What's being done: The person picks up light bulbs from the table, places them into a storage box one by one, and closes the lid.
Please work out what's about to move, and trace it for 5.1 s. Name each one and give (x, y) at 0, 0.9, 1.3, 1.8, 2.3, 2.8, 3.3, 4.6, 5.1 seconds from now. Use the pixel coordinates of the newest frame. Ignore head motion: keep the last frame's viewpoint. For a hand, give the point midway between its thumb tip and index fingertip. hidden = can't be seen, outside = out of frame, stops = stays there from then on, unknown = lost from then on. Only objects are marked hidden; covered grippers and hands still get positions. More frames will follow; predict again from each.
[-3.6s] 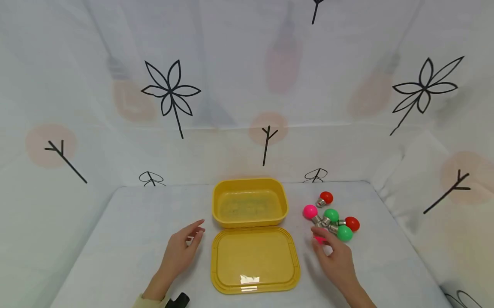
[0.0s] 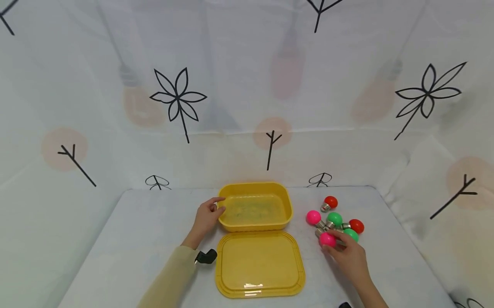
pink light bulb: (327, 239) (328, 239) (328, 238) (324, 238) (314, 225) (303, 216) (292, 208) (261, 197) (254, 194)
right hand: (333, 240) (335, 240) (334, 240) (331, 238) (322, 226) (311, 218) (300, 209) (269, 192) (262, 189)

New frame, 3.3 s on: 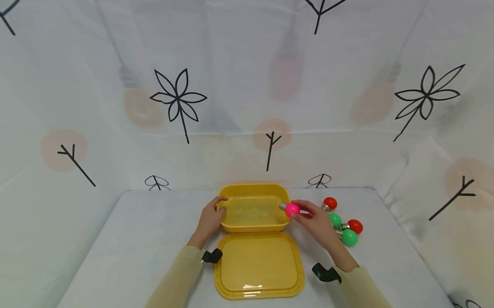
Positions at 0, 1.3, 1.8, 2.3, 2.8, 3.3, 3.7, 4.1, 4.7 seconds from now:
pink light bulb: (291, 209) (260, 198) (254, 195) (249, 196) (249, 196) (249, 199) stops
right hand: (299, 209) (268, 193) (262, 190) (258, 192) (258, 193) (257, 197) (257, 198) (257, 199) (258, 195)

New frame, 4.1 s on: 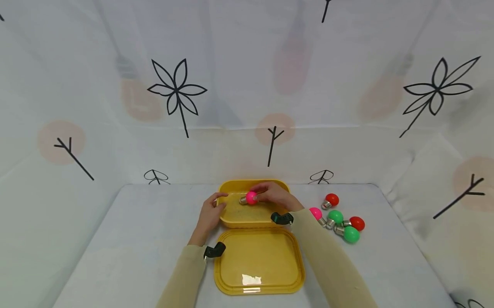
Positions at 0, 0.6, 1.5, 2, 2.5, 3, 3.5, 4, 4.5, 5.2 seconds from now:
right hand: (258, 195) (259, 191) (260, 185) (267, 182) (275, 183) (291, 187) (308, 192) (320, 197) (329, 204) (330, 210)

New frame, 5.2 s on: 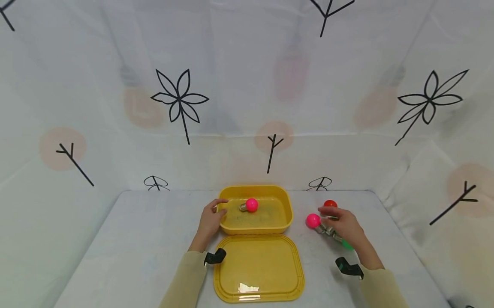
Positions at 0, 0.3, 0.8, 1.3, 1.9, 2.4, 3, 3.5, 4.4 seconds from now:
right hand: (328, 216) (326, 218) (325, 221) (322, 222) (320, 224) (320, 226) (320, 224) (321, 221) (322, 219)

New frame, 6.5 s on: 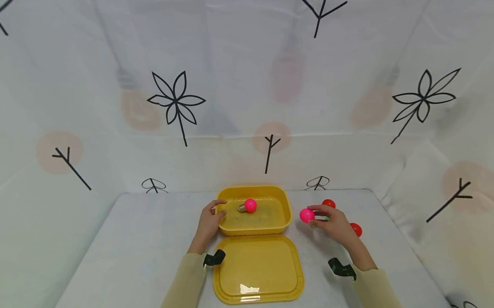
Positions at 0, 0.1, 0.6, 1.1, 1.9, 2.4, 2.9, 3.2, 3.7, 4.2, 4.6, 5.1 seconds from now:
pink light bulb: (308, 216) (307, 216) (305, 215) (299, 214) (290, 211) (286, 208) (279, 206) (276, 205) (272, 201) (270, 198) (267, 198) (264, 197)
right hand: (315, 216) (315, 216) (313, 215) (307, 214) (296, 209) (291, 207) (285, 205) (282, 204) (277, 201) (274, 198) (271, 197) (267, 195)

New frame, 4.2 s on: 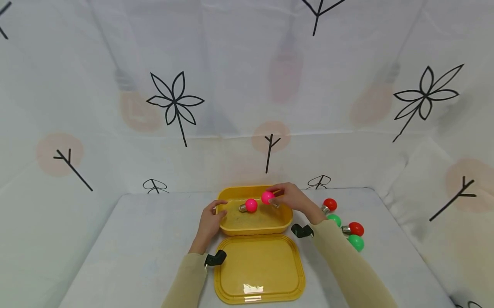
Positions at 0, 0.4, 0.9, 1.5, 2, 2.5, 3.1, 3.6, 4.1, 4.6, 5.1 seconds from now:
pink light bulb: (269, 198) (266, 198) (263, 197) (260, 198) (255, 199) (253, 200) (254, 204) (253, 207) (255, 220) stops
right hand: (275, 197) (271, 196) (268, 195) (266, 195) (262, 198) (260, 199) (260, 202) (259, 202) (258, 198) (258, 194) (262, 193)

